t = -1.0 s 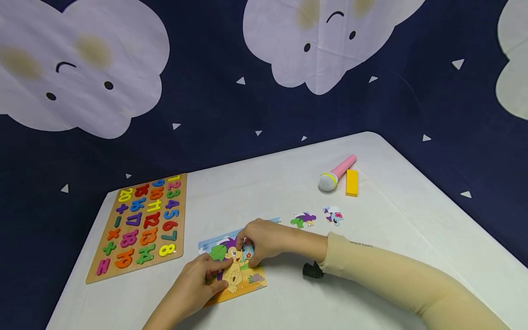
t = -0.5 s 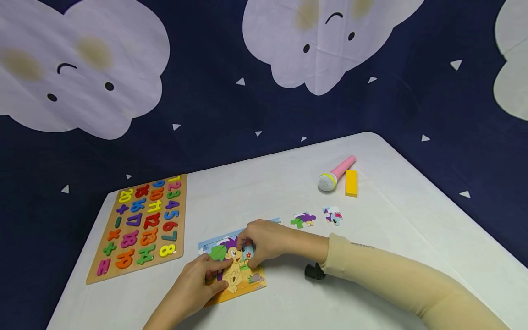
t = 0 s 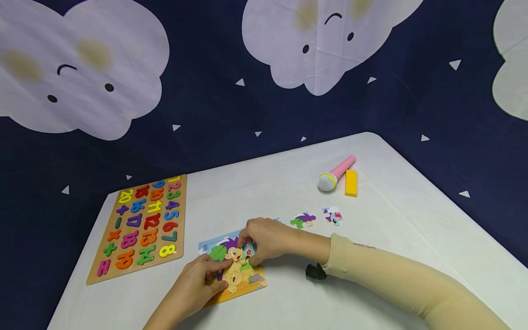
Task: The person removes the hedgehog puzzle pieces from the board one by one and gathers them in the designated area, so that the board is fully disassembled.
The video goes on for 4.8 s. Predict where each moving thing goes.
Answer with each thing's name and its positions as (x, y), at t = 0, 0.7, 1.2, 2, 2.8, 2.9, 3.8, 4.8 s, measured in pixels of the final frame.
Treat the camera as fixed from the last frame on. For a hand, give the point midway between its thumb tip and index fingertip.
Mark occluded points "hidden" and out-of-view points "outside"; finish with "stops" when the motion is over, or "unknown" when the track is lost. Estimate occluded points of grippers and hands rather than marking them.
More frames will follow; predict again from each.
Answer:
puzzle piece with hedgehog snout and red flower: (246, 257) (256, 249) (281, 237) (327, 232) (340, 239) stops
left hand: (232, 275) (232, 274) (232, 275) (233, 275) (232, 275) (232, 276) (233, 275) (217, 273)
right hand: (246, 259) (261, 250) (283, 241) (329, 235) (342, 242) (342, 242) (343, 242) (319, 233)

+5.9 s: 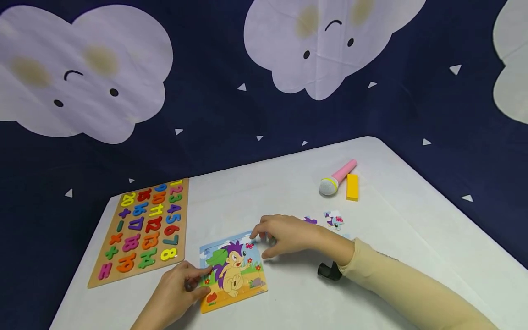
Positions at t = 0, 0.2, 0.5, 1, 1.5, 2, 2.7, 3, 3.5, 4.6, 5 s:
puzzle piece with beige hedgehog body: (233, 270) (233, 270) (233, 270) (233, 269) (233, 269) (232, 268) (231, 268) (231, 267) (232, 265) (256, 251) (273, 244)
right hand: (258, 250) (250, 256) (238, 264) (230, 268) (229, 270) (230, 271) (228, 271) (228, 271) (231, 265) (257, 250) (275, 244)

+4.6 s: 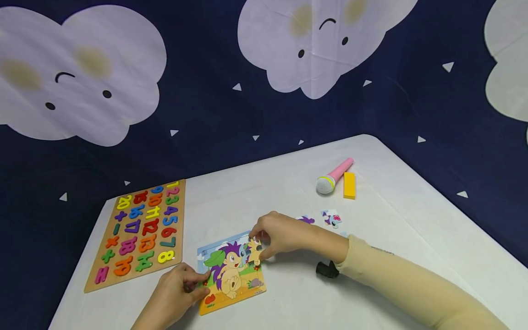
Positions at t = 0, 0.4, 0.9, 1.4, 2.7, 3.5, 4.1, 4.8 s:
puzzle piece with beige hedgehog body: (254, 251) (272, 244) (294, 241) (305, 243) (314, 247) (315, 248) (309, 245) (309, 245)
right hand: (255, 250) (273, 244) (295, 241) (306, 243) (314, 247) (315, 248) (306, 244) (255, 253)

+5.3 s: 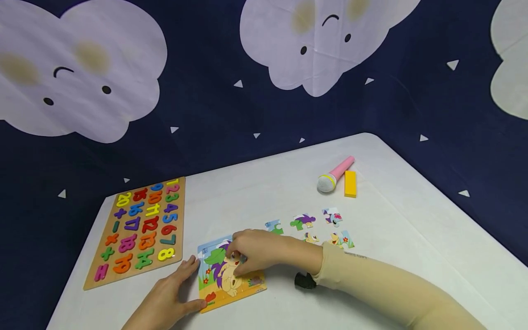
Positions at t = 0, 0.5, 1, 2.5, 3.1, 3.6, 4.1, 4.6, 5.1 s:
puzzle piece with purple spines and red flower: (212, 272) (212, 272) (212, 272) (212, 271) (212, 271) (217, 268) (231, 261) (248, 256) (267, 250)
right hand: (232, 269) (220, 275) (217, 276) (215, 277) (217, 275) (223, 271) (235, 264) (252, 259) (270, 252)

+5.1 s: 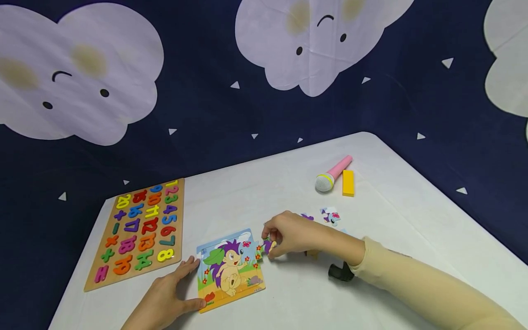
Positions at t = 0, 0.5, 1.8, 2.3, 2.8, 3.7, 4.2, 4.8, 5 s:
puzzle piece with purple spines and red flower: (265, 249) (278, 249) stops
right hand: (268, 252) (283, 253) (284, 256) (281, 255) (264, 263) (251, 275) stops

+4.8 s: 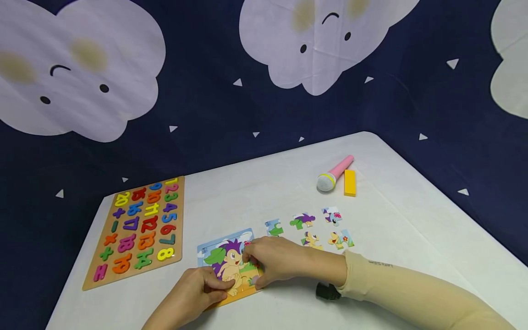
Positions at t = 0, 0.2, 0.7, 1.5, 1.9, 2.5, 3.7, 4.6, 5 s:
orange and green corner puzzle piece with rock: (252, 279) (251, 279) (251, 278) (252, 275) (257, 270) (283, 259) (340, 251) (357, 267) (357, 268)
right hand: (251, 277) (251, 278) (251, 277) (253, 273) (259, 269) (286, 258) (339, 250) (359, 267) (358, 269)

